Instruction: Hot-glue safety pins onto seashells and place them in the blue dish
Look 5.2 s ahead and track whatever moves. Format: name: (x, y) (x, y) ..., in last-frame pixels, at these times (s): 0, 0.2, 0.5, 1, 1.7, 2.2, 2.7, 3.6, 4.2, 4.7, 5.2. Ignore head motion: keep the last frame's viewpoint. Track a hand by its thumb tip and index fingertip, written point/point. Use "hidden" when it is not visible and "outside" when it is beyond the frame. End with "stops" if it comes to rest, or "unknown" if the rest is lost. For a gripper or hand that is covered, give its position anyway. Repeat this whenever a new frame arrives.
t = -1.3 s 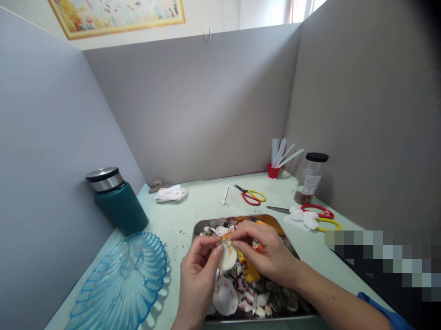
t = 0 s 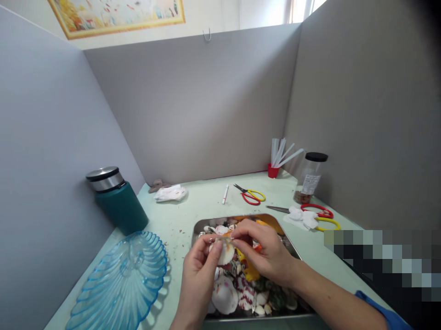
left hand: (222, 242)/(223, 240) (222, 243)/(222, 244) (223, 244)/(224, 245) (222, 243)/(224, 242) (227, 245)/(229, 247) (226, 246)/(229, 248) (226, 245)/(229, 245) (221, 244)/(225, 242) (219, 241)/(222, 242) (223, 245)/(222, 237) (225, 244)/(225, 241)

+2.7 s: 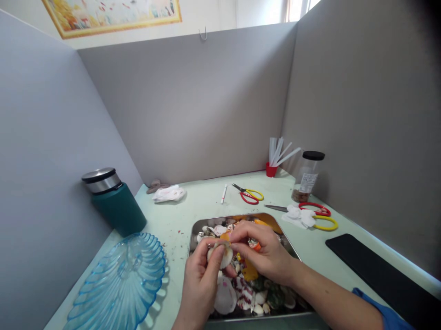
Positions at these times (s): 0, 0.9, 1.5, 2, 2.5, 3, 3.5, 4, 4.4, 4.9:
left hand: (224, 246)/(227, 245) (219, 244)/(222, 242) (216, 241)/(220, 242) (221, 245)/(220, 237) (222, 245)/(222, 241) (221, 243)/(222, 245) (226, 246)/(224, 242) (224, 246)/(223, 240) (224, 245)/(224, 242) (221, 242)/(223, 245)

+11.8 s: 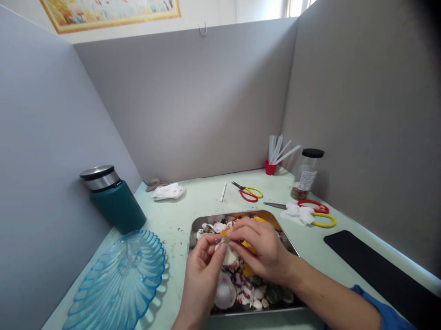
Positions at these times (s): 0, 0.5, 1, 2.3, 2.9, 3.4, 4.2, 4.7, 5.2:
left hand: (227, 244)/(225, 241) (230, 244)/(226, 242) (223, 240)/(221, 235) (216, 236)/(222, 232) (217, 236)/(222, 234) (219, 239)/(223, 233) stops

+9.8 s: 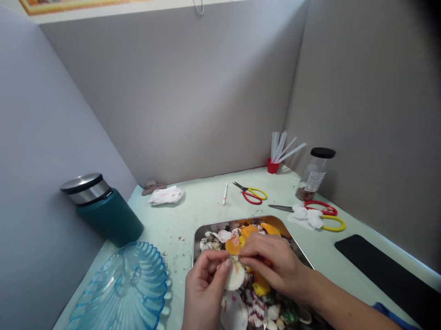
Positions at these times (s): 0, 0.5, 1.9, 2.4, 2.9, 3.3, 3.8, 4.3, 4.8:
white scallop shell with safety pin: (234, 275) (234, 274) (237, 274) (236, 278) (236, 274) (236, 273) (234, 278) (231, 271) (121, 294)
left hand: (233, 260)/(228, 259) (232, 259)/(227, 257) (234, 260)/(231, 254) (234, 262)/(231, 258) (237, 263)/(230, 249) (239, 261)/(236, 260) (238, 261)/(238, 267) (228, 261)/(232, 253) (113, 282)/(115, 267)

